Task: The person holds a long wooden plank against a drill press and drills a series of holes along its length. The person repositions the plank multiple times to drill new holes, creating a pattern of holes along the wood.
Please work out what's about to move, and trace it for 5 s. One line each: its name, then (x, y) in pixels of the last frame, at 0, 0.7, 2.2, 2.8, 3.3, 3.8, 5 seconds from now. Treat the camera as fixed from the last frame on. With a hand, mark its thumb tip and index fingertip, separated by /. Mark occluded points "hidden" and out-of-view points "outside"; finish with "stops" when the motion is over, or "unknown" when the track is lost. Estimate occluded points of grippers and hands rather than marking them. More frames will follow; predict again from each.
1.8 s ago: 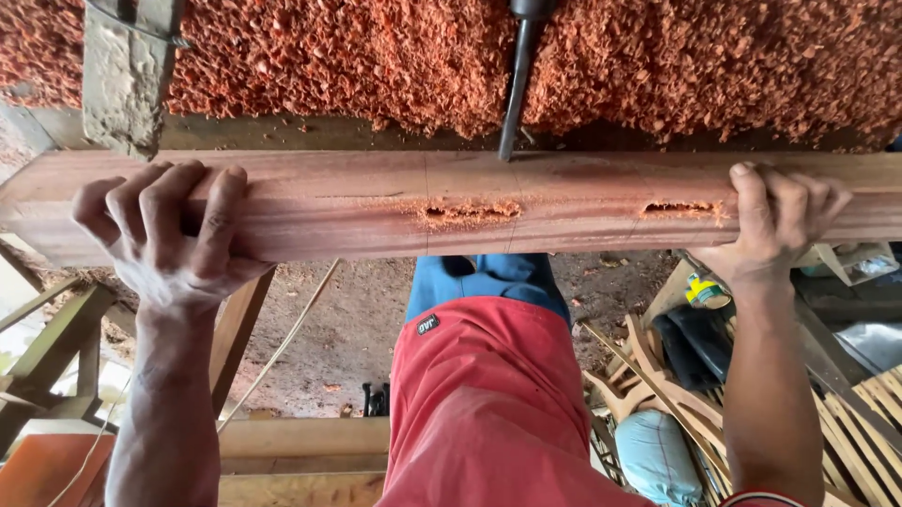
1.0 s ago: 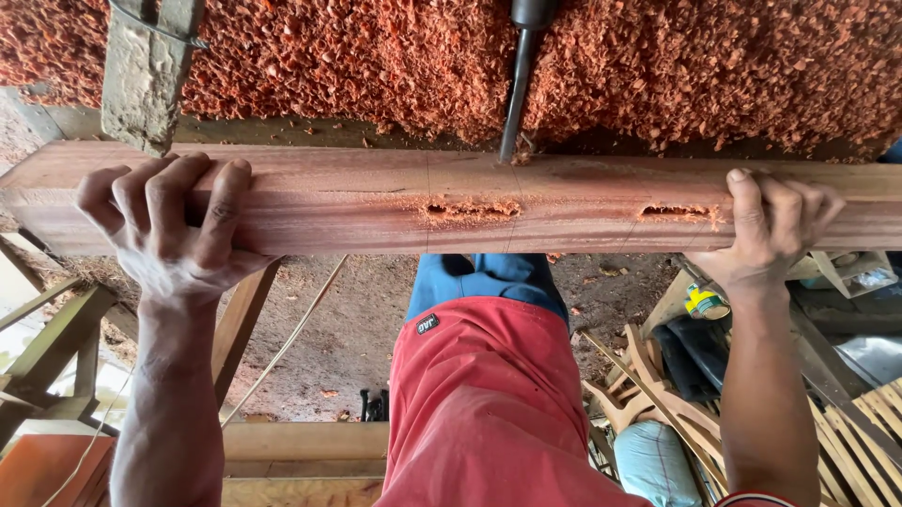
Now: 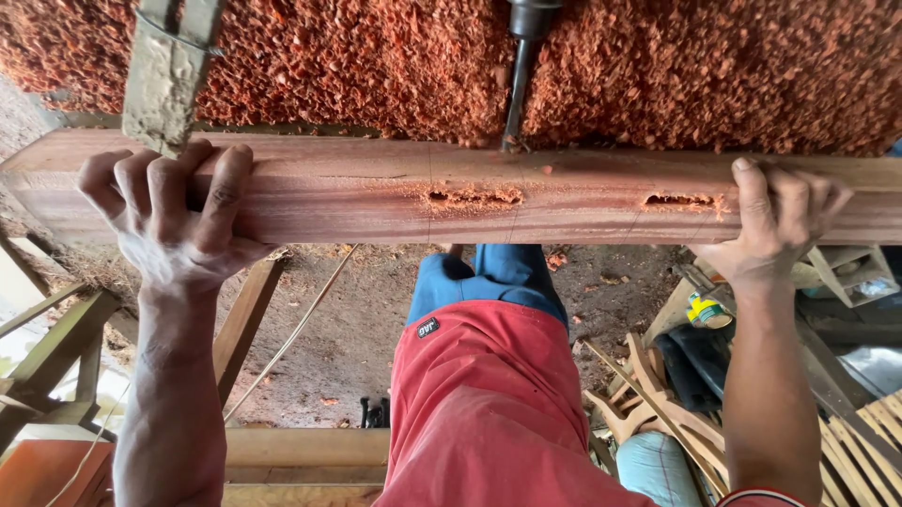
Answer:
long reddish wooden plank: (578, 196) (555, 182) (551, 212) (561, 216) (659, 242) (632, 244) (628, 228)
left hand: (231, 190)/(238, 147) (268, 205)/(220, 121) unknown
right hand: (708, 200)/(741, 154) (674, 213)/(742, 148) (640, 227)/(713, 184) (659, 228)/(724, 183) (720, 275)/(785, 246) (738, 299)/(780, 237) (717, 231)/(779, 209)

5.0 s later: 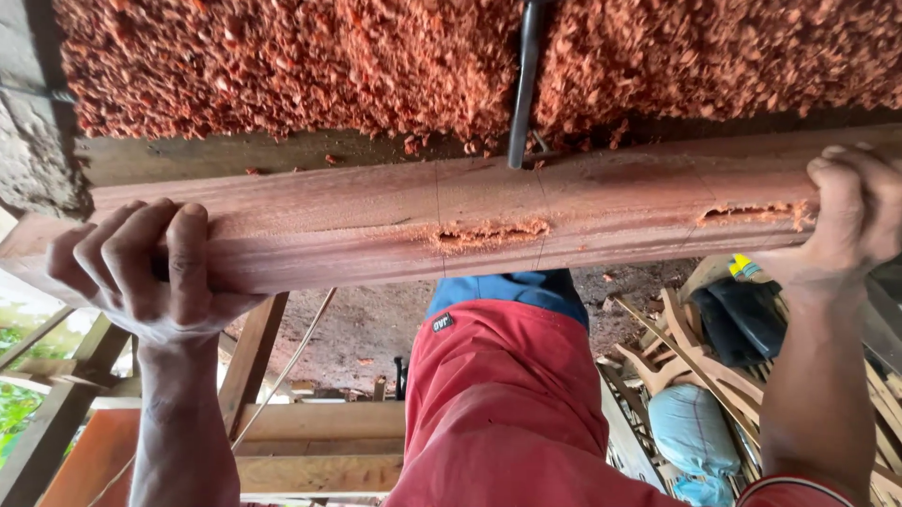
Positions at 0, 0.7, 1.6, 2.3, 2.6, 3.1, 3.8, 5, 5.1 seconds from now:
long reddish wooden plank: (623, 210) (623, 207) (630, 195) (634, 188) (613, 213) (613, 199) (618, 190) (621, 215) (622, 213)
left hand: (240, 261)/(195, 213) (218, 256)/(191, 213) (200, 223)/(167, 192) (254, 228)/(166, 184) (203, 245)/(190, 209) (215, 254)/(182, 205) (233, 259)/(169, 193) (205, 247)/(206, 218) (210, 247)/(207, 218)
right hand: (738, 197)/(816, 168) (724, 200)/(824, 162) (742, 180)/(838, 156) (736, 193)/(836, 164) (808, 200)/(802, 180) (772, 206)/(805, 178) (788, 196)/(816, 168) (756, 213)/(815, 179) (734, 214)/(819, 178)

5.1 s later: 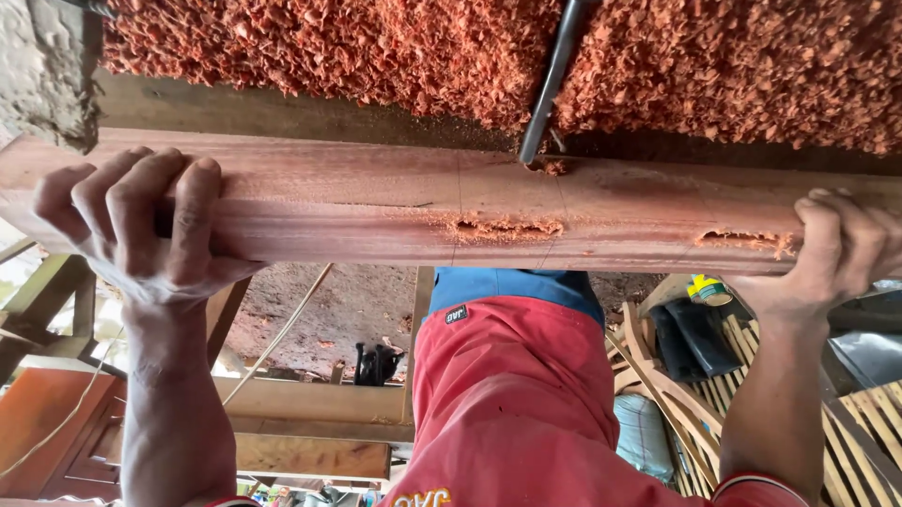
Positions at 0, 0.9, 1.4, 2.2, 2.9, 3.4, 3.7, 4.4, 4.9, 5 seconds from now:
long reddish wooden plank: (627, 218) (635, 212) (640, 207) (648, 201) (656, 198) (634, 223) (621, 229) (634, 205) (635, 200) (640, 198)
left hand: (208, 199)/(207, 168) (196, 192)/(201, 158) (210, 193)/(196, 153) (190, 191)/(190, 140) (193, 174)/(178, 126) (233, 196)/(191, 155) (236, 198)/(202, 167) (183, 176)/(182, 141) (193, 167)/(172, 131) (188, 166)/(172, 125)
right hand: (719, 234)/(798, 210) (711, 225)/(814, 200) (716, 215)/(823, 193) (769, 199)/(830, 190) (775, 198)/(838, 183) (718, 253)/(804, 205) (770, 249)/(777, 219) (764, 244)/(797, 210) (762, 244)/(800, 203) (751, 235)/(806, 200)

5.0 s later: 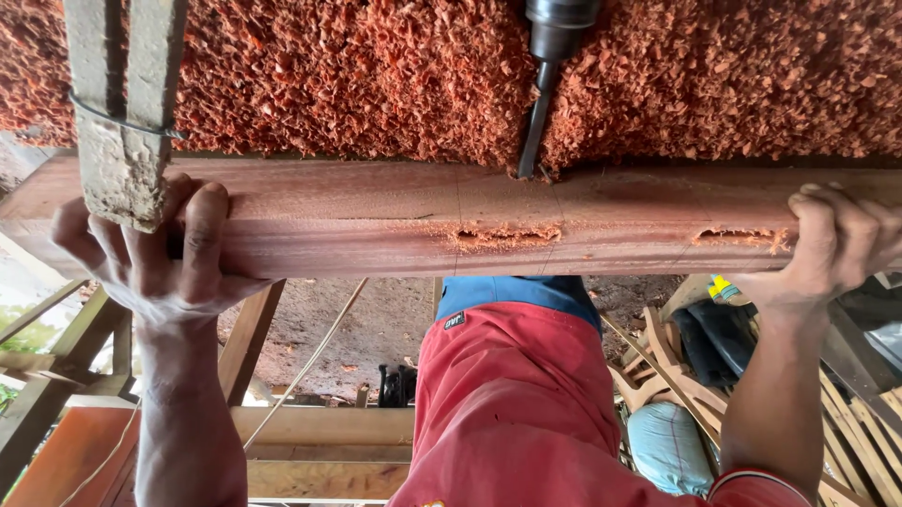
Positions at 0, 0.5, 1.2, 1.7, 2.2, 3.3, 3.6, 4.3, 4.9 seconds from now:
long reddish wooden plank: (626, 223) (628, 222) (629, 242) (634, 236) (636, 236) (648, 221) (650, 224) (623, 244) (628, 230)
left hand: (229, 228)/(214, 194) (231, 228)/(210, 196) (256, 255)/(256, 225) (242, 246)/(253, 218) (258, 249)/(251, 214) (292, 238)/(237, 189) (301, 227)/(236, 185) (263, 247)/(246, 219) (232, 242)/(236, 205)
right hand: (742, 244)/(792, 208) (708, 247)/(799, 199) (700, 246)/(792, 220) (726, 235)/(800, 212) (715, 245)/(803, 211) (731, 216)/(825, 196) (756, 208)/(824, 195) (699, 261)/(788, 217) (708, 262)/(798, 210)

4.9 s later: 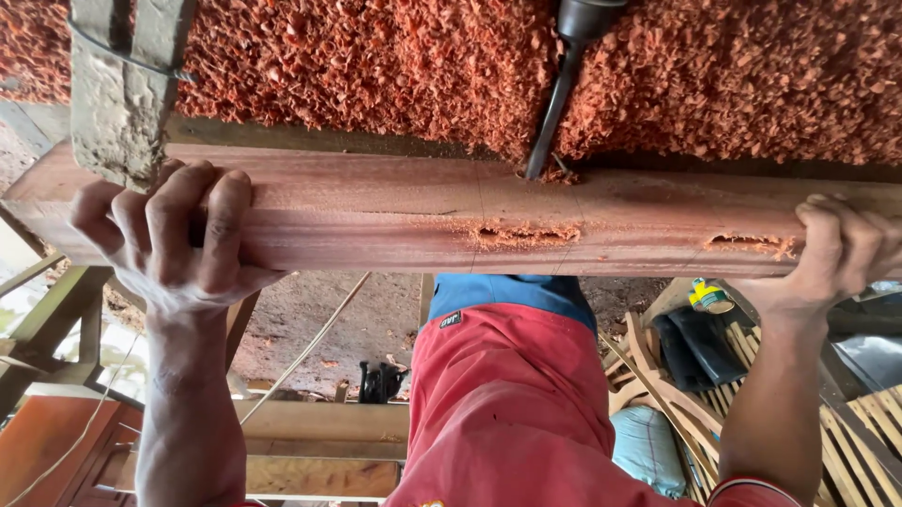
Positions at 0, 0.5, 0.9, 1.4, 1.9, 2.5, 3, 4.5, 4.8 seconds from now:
long reddish wooden plank: (640, 225) (642, 224) (654, 210) (639, 236) (642, 246) (653, 235) (661, 230) (645, 245) (645, 237)
left hand: (228, 219)/(234, 180) (241, 211)/(231, 170) (305, 211)/(227, 163) (285, 229)/(239, 187) (272, 238)/(259, 202) (266, 227)/(261, 194) (266, 222)/(262, 187) (284, 232)/(259, 203) (281, 237)/(256, 193)
right hand: (709, 264)/(798, 216) (731, 241)/(799, 217) (707, 236)/(814, 205) (695, 273)/(792, 217) (694, 261)/(794, 228) (730, 242)/(809, 217) (732, 234)/(822, 210) (715, 268)/(798, 224) (702, 263)/(798, 221)

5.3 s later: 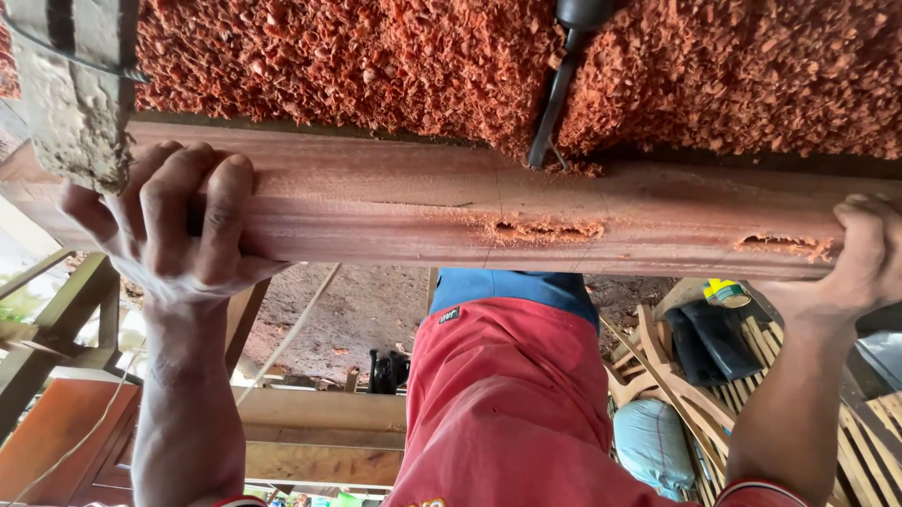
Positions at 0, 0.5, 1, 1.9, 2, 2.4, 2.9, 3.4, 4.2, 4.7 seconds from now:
long reddish wooden plank: (667, 223) (668, 219) (680, 212) (652, 227) (650, 226) (666, 213) (662, 215) (673, 211) (664, 241) (671, 244)
left hand: (253, 203)/(233, 164) (264, 209)/(232, 164) (242, 201)/(226, 166) (249, 188)/(229, 160) (248, 189)/(224, 152) (233, 190)/(211, 147) (271, 202)/(218, 153) (277, 205)/(220, 150) (276, 220)/(234, 186) (276, 254)/(240, 214)
right hand: (715, 237)/(835, 215) (764, 231)/(837, 215) (753, 246)/(860, 194) (732, 275)/(803, 231) (703, 279)/(802, 232) (744, 232)/(837, 211) (746, 229)/(845, 206) (774, 231)/(854, 195) (738, 269)/(841, 207) (737, 248)/(851, 216)

